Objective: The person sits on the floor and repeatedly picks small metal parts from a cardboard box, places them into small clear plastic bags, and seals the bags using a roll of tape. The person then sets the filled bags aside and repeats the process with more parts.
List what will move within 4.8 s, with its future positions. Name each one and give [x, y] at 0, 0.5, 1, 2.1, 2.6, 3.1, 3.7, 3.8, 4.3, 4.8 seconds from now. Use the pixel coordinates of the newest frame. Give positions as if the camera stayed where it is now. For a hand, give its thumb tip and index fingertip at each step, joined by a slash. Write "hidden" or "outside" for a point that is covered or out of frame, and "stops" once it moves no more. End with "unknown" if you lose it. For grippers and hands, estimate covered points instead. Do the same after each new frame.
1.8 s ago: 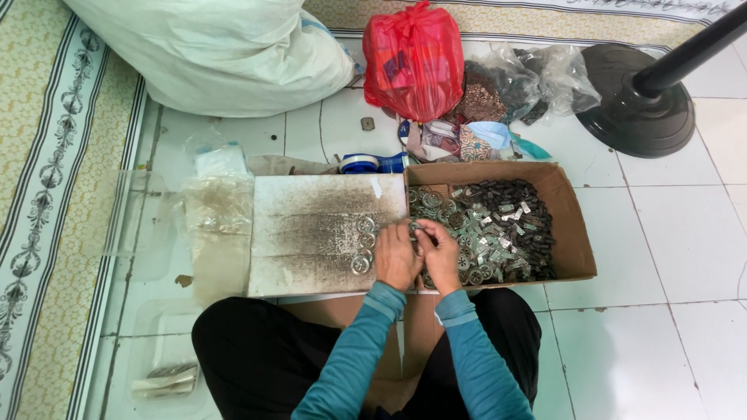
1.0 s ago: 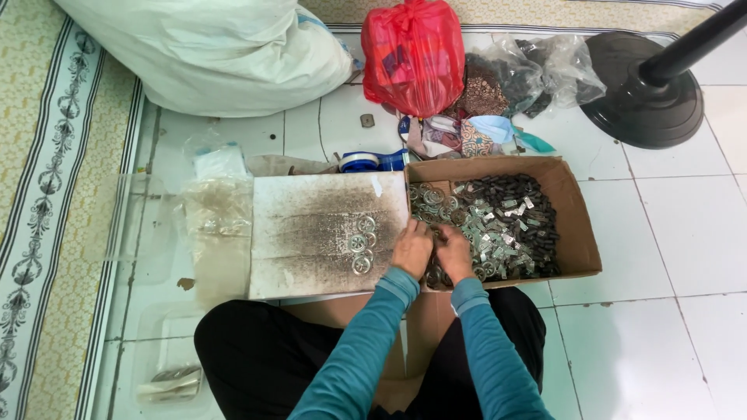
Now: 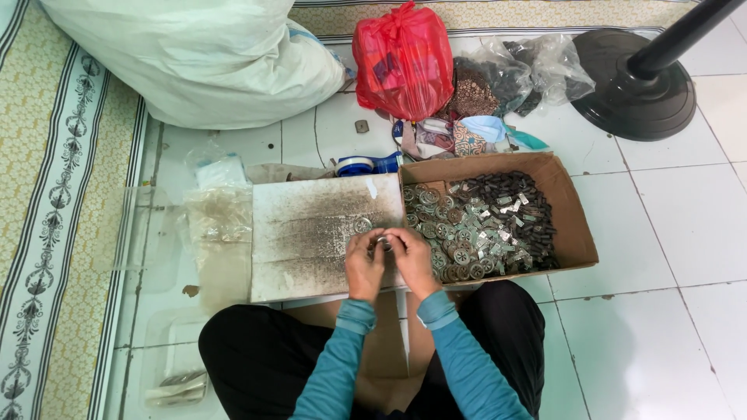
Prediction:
small clear plastic bag: hidden hidden hidden hidden hidden hidden [208, 269] [212, 268] [208, 271] [242, 268]
round silver metal buckle: [381, 239] [358, 259] stops
round silver metal buckle: hidden hidden hidden [377, 242] [370, 243] [366, 246] stops
left hand: [380, 245]/[381, 231] [401, 240]/[409, 232] [418, 242]/[417, 240] [380, 243]/[369, 248] [362, 242]/[357, 234] [313, 244]/[314, 239] [214, 275]/[194, 272] [217, 276]/[197, 273] [200, 265]/[207, 260] [202, 256]/[211, 249]
right hand: [389, 238]/[384, 234] [426, 227]/[423, 221] [434, 229]/[430, 220] [382, 240]/[379, 233] [380, 237]/[376, 229] [343, 232]/[337, 227] [217, 266]/[213, 263] [224, 267]/[220, 262] [212, 270]/[209, 256] [254, 278]/[253, 275]

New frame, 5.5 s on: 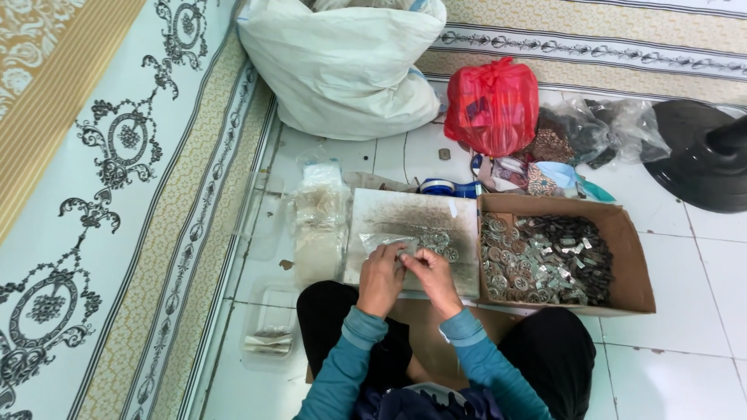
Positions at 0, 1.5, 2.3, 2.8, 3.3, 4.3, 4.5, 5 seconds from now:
small clear plastic bag: [388, 246] [414, 239] [418, 240] [415, 235] [415, 240] [425, 242] [420, 242] [417, 238]
left hand: [404, 268]/[404, 246] [403, 220]/[405, 217] [406, 227]/[408, 225] [404, 222]/[407, 220] [406, 226]/[410, 224] [417, 234]/[420, 231] [414, 233]/[417, 230] [413, 215]/[419, 212]
right hand: [397, 255]/[405, 265] [446, 213]/[446, 209] [456, 237]/[457, 233] [439, 219]/[435, 210] [445, 249]/[437, 238] [447, 255]/[449, 249] [457, 236]/[457, 230] [432, 224]/[421, 217]

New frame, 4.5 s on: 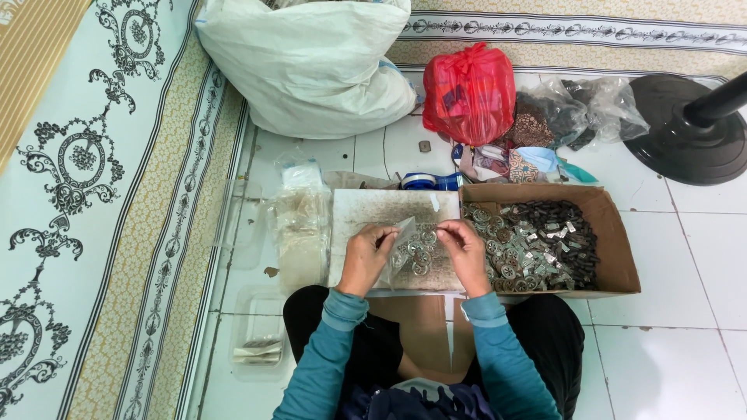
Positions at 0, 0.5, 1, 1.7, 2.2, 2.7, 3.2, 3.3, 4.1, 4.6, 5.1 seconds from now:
round silver metal buckle: [428, 237] [428, 237] [428, 237] [430, 235] [432, 234] [424, 232] [411, 227] [404, 227] hidden hidden hidden
round silver metal buckle: [423, 259] [423, 259] [423, 259] [423, 259] [423, 259] hidden hidden hidden hidden [415, 247] [435, 220]
left hand: [393, 234]/[396, 231] [389, 218]/[395, 213] [397, 237]/[399, 233] [391, 225]/[396, 223] [390, 226]/[396, 220] [404, 229]/[411, 223] [393, 229]/[397, 225] [394, 227]/[398, 224] [392, 223]/[398, 216] [385, 231]/[391, 228] [389, 233]/[392, 231]
right hand: [438, 233]/[438, 226] [409, 226]/[395, 220] [422, 261]/[429, 248] [415, 230]/[409, 223] [428, 237]/[435, 222] [439, 234]/[438, 228] [427, 227]/[422, 225] [416, 228]/[411, 225] [430, 217]/[430, 210] [410, 254]/[416, 241] [444, 221]/[444, 215]

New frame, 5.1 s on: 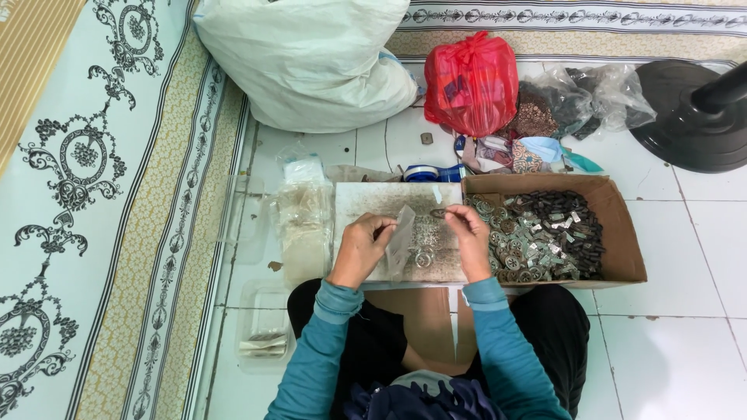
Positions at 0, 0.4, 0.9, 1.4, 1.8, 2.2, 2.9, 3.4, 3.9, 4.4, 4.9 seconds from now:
small clear plastic bag: [400, 238] [403, 243] [414, 240] [419, 244] [413, 247] [412, 246] [410, 245] [399, 250] [396, 243] [397, 213] [419, 201]
round silver metal buckle: [423, 259] [423, 259] [423, 259] [432, 260] [450, 235] [429, 226] hidden hidden hidden hidden hidden
round silver metal buckle: [439, 212] [411, 227] hidden hidden hidden hidden hidden hidden hidden hidden hidden
left hand: [392, 226]/[395, 223] [394, 221]/[399, 218] [400, 222]/[405, 218] [409, 229]/[414, 224] [403, 230]/[407, 226] [401, 225]/[404, 221] [402, 229]/[405, 225] [392, 226]/[396, 223] [384, 222]/[389, 218] [329, 205]/[338, 198] [365, 240]/[364, 225]
right hand: [447, 213]/[447, 207] [419, 228]/[412, 225] [423, 252]/[428, 241] [425, 260]/[427, 252] [455, 227]/[457, 223] [441, 224]/[438, 217] [436, 248]/[436, 241] [412, 234]/[403, 228] [402, 264]/[400, 244] [409, 231]/[418, 232] [420, 226]/[422, 223]

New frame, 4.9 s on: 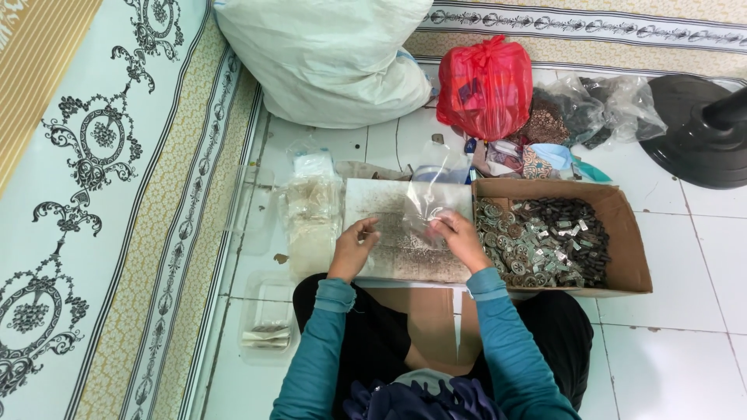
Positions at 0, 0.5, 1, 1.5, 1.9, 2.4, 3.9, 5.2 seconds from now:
small clear plastic bag: [432, 198] [416, 227] [415, 222] [422, 203] [406, 244] [407, 262] [407, 243] [407, 249]
left hand: [377, 234]/[376, 220] [418, 265]/[419, 249] [418, 250]/[418, 243] [391, 213]/[403, 206] [385, 239]/[398, 236] [407, 252]/[418, 244] [414, 286]/[410, 249] [409, 267]/[407, 269]
right hand: [431, 223]/[433, 221] [425, 226]/[424, 224] [419, 227]/[417, 218] [425, 214]/[425, 206] [424, 280]/[414, 272] [424, 292]/[409, 277] [415, 261]/[413, 246] [424, 264]/[425, 267]

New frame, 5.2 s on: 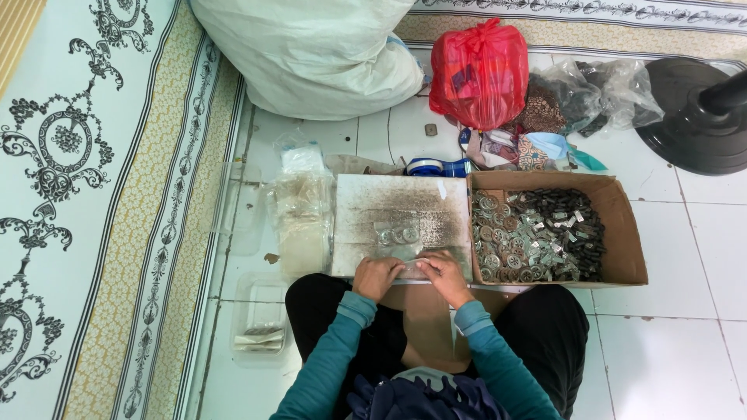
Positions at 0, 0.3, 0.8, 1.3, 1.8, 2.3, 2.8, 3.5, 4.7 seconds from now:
left hand: [402, 266]/[400, 267] [394, 257]/[390, 257] [389, 250]/[383, 252] [395, 257]/[398, 256] [395, 268]/[392, 261] [390, 260]/[384, 261] [385, 255]/[380, 254] [398, 263]/[399, 258] [398, 261]/[398, 257]
right hand: [417, 263]/[418, 266] [413, 255]/[417, 258] [413, 250]/[420, 247] [413, 251]/[412, 252] [412, 271]/[413, 260] [417, 253]/[421, 255] [415, 254]/[418, 249] [409, 253]/[408, 251] [409, 249]/[409, 250]

